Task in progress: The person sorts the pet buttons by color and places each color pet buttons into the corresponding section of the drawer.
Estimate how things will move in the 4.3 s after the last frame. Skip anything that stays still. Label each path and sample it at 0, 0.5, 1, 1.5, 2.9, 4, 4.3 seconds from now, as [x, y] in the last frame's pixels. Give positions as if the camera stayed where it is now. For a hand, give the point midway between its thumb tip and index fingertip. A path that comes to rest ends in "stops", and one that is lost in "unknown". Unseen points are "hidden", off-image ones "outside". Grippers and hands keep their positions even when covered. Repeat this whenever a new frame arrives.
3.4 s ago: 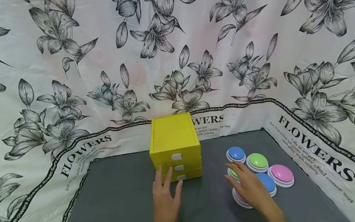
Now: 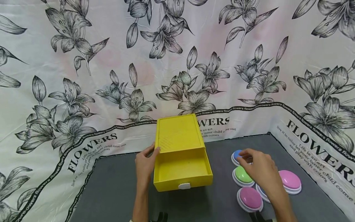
blue pet button: [239, 156] [239, 158] [238, 157] [237, 148] [170, 163] [167, 170] [171, 172]
right hand: [238, 157] [241, 150] [239, 155] [237, 146] [168, 164] [164, 170] [172, 159]

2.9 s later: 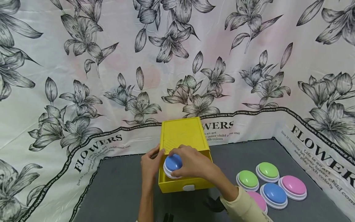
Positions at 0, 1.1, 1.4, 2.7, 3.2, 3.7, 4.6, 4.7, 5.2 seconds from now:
blue pet button: [174, 165] [170, 171] [181, 175] stops
blue pet button: [274, 194] [274, 194] [274, 194] [274, 193] [271, 192] [273, 188] [234, 159] [229, 159] [207, 171]
right hand: [173, 165] [169, 171] [177, 160] [269, 187] [267, 190] [269, 184] [224, 155] [219, 156] [199, 169]

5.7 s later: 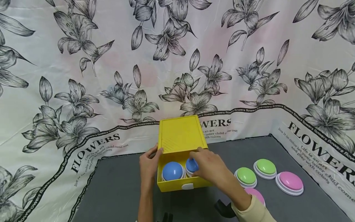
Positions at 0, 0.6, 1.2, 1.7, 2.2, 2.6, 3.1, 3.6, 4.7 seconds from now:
yellow drawer with white handle: [186, 179] [186, 179] [186, 179] [183, 164] [182, 159] stops
yellow drawer with white handle: hidden hidden hidden [183, 171] [183, 171] [183, 171] [185, 168] [185, 173] [187, 181]
right hand: [194, 169] [196, 165] [188, 184] [187, 166] [186, 158] [192, 164] [190, 170] [190, 175] [195, 193]

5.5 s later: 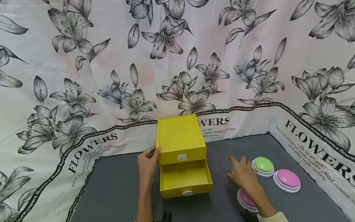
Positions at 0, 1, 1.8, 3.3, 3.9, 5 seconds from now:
green pet button: hidden [238, 174] [235, 164] [175, 174] [171, 180] [173, 180]
right hand: [230, 164] [238, 172] [234, 162] [175, 176] [171, 179] [226, 151]

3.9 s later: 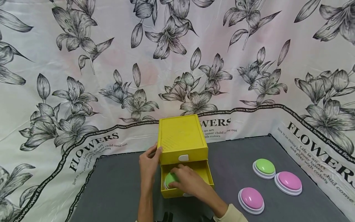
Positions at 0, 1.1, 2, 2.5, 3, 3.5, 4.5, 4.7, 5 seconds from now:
green pet button: [265, 168] [265, 168] [261, 166] [260, 166] [257, 165] [254, 162] [207, 170] [200, 172] [196, 174]
right hand: [173, 179] [229, 153] [256, 163] [259, 164] [256, 161] [251, 158] [204, 170] [198, 174] [195, 176]

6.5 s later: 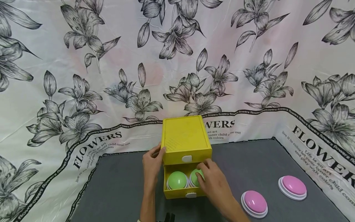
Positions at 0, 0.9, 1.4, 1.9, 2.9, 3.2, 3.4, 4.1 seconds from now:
yellow drawer with white handle: [189, 189] [191, 191] [190, 182] [188, 173] stops
yellow drawer with white handle: hidden hidden hidden [188, 181] [188, 180] [188, 181] [189, 182] [191, 192]
right hand: [200, 173] [197, 197] [195, 185] [193, 173] [192, 182] [194, 182] [197, 185] [203, 206]

